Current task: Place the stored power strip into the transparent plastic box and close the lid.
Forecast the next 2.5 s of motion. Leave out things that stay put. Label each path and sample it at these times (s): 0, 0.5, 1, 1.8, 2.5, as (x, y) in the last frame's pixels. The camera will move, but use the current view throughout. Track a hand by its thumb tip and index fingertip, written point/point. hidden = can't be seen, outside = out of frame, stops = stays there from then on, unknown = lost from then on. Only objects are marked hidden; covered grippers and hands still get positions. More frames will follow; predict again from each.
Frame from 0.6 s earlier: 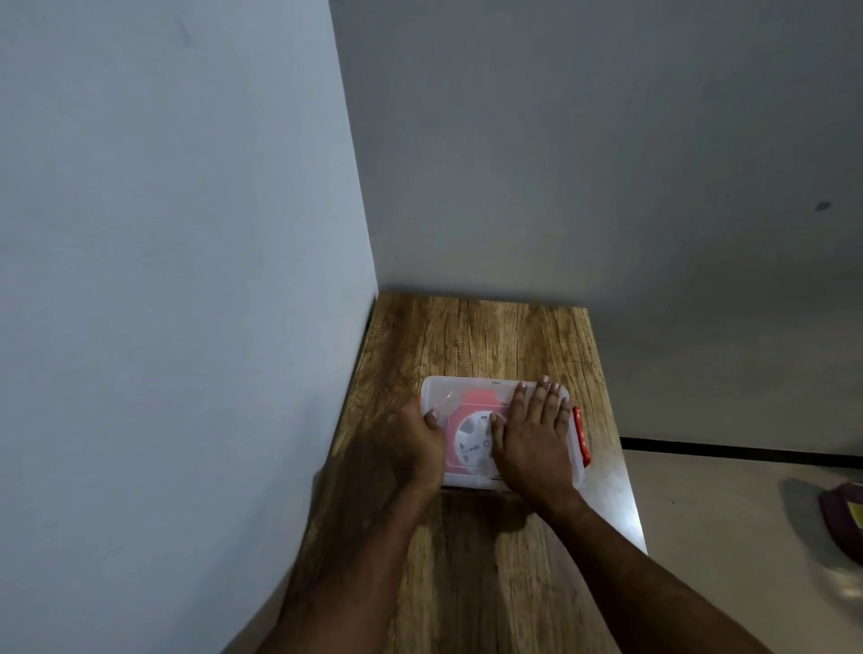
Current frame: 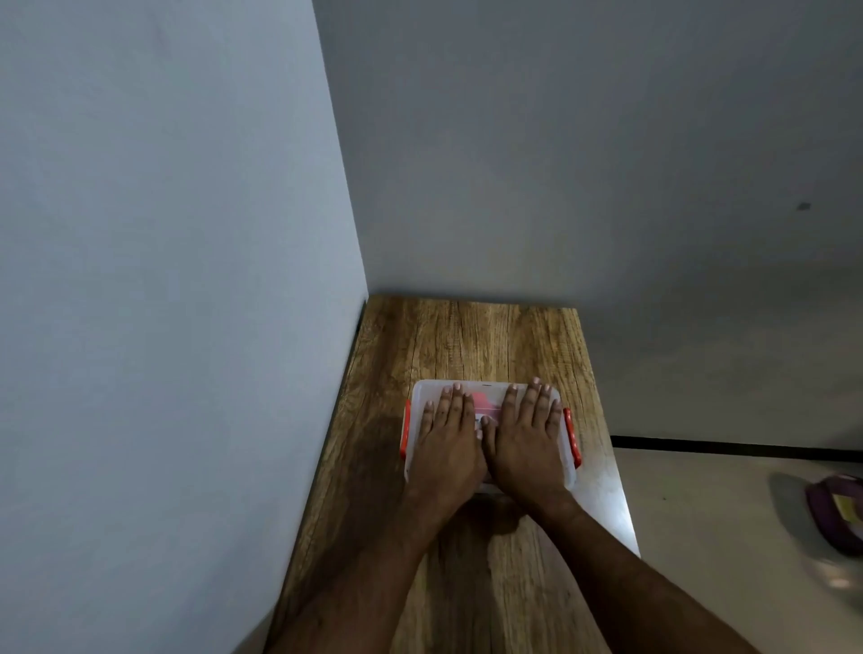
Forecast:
transparent lidded plastic box with red latches containing a pink power strip: (489, 437) (487, 437) (485, 424) (477, 313) (474, 304)
left hand: (493, 457)/(468, 398) (463, 420)/(405, 382) (439, 407)/(431, 404) (439, 295)/(431, 300) (472, 321)/(456, 282)
right hand: (491, 421)/(522, 392) (525, 416)/(557, 402) (528, 409)/(537, 405) (512, 294)/(519, 297) (482, 303)/(493, 279)

